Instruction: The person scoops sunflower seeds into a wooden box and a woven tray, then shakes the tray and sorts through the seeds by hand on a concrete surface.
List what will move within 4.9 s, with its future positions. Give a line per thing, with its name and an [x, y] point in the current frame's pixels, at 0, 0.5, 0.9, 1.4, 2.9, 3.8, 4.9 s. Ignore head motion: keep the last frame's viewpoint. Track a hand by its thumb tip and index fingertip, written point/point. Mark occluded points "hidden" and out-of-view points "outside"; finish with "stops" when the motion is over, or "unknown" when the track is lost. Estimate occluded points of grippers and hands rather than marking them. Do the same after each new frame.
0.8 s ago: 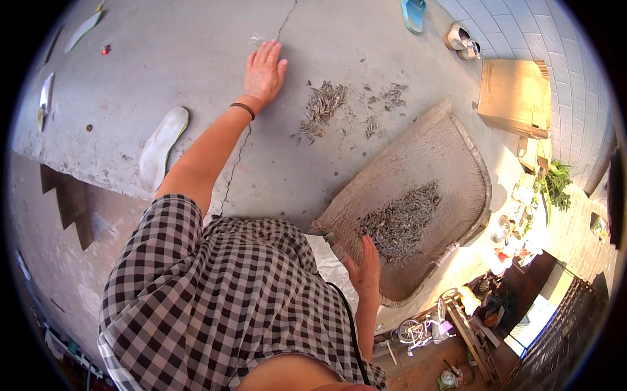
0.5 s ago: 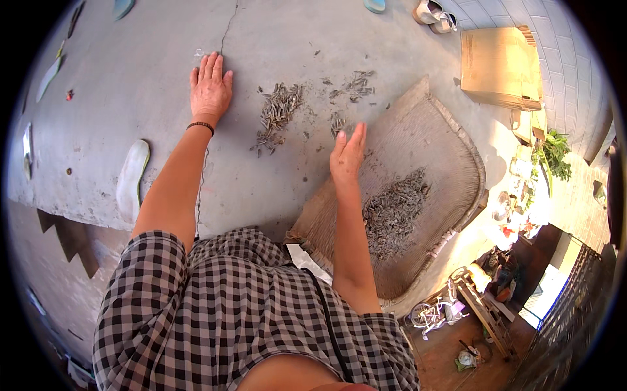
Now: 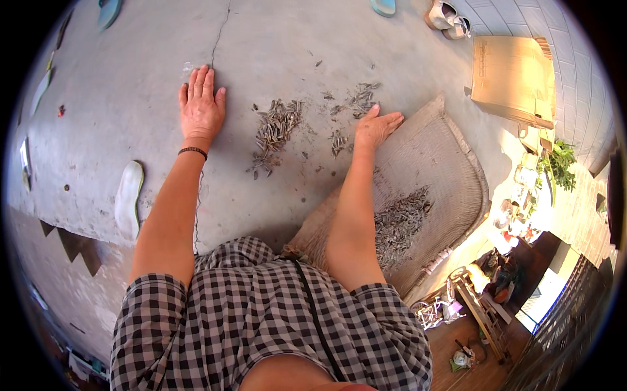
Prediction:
small pile of sunflower seeds: [276, 130] [270, 134] [280, 132] [280, 132] [279, 144] [258, 156] hidden
left hand: [219, 88]/[210, 69] [221, 87]/[211, 68] [220, 86]/[211, 67] [222, 87]/[213, 68] [264, 121]/[286, 123] [297, 128]/[305, 116] [258, 264]/[260, 258]
right hand: [374, 106]/[399, 112] [284, 123]/[293, 99] [304, 131]/[328, 114] [367, 66]/[384, 58] [309, 138]/[297, 127] [327, 209]/[319, 193] [257, 237]/[251, 233]

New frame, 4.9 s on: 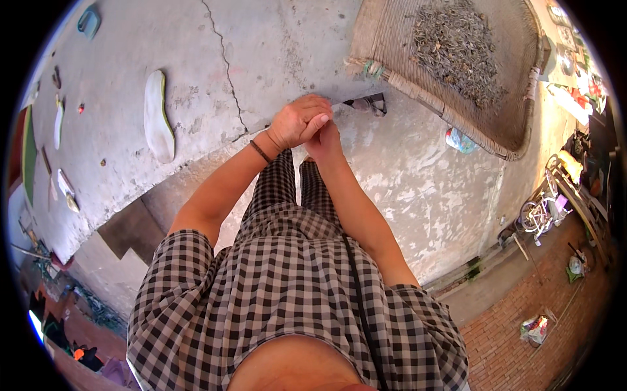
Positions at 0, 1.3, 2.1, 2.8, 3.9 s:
woven tray: [453, 57] [454, 57] [409, 44] [384, 43] [484, 171]
left hand: [328, 118]/[329, 116] [271, 127]/[272, 127] [337, 72]/[329, 53] [265, 2]/outside [541, 147]/[546, 141]
right hand: [322, 109]/[313, 107] [452, 131]/[466, 119] [439, 66]/[446, 52] [516, 125]/[523, 129] [470, 257]/[468, 258]

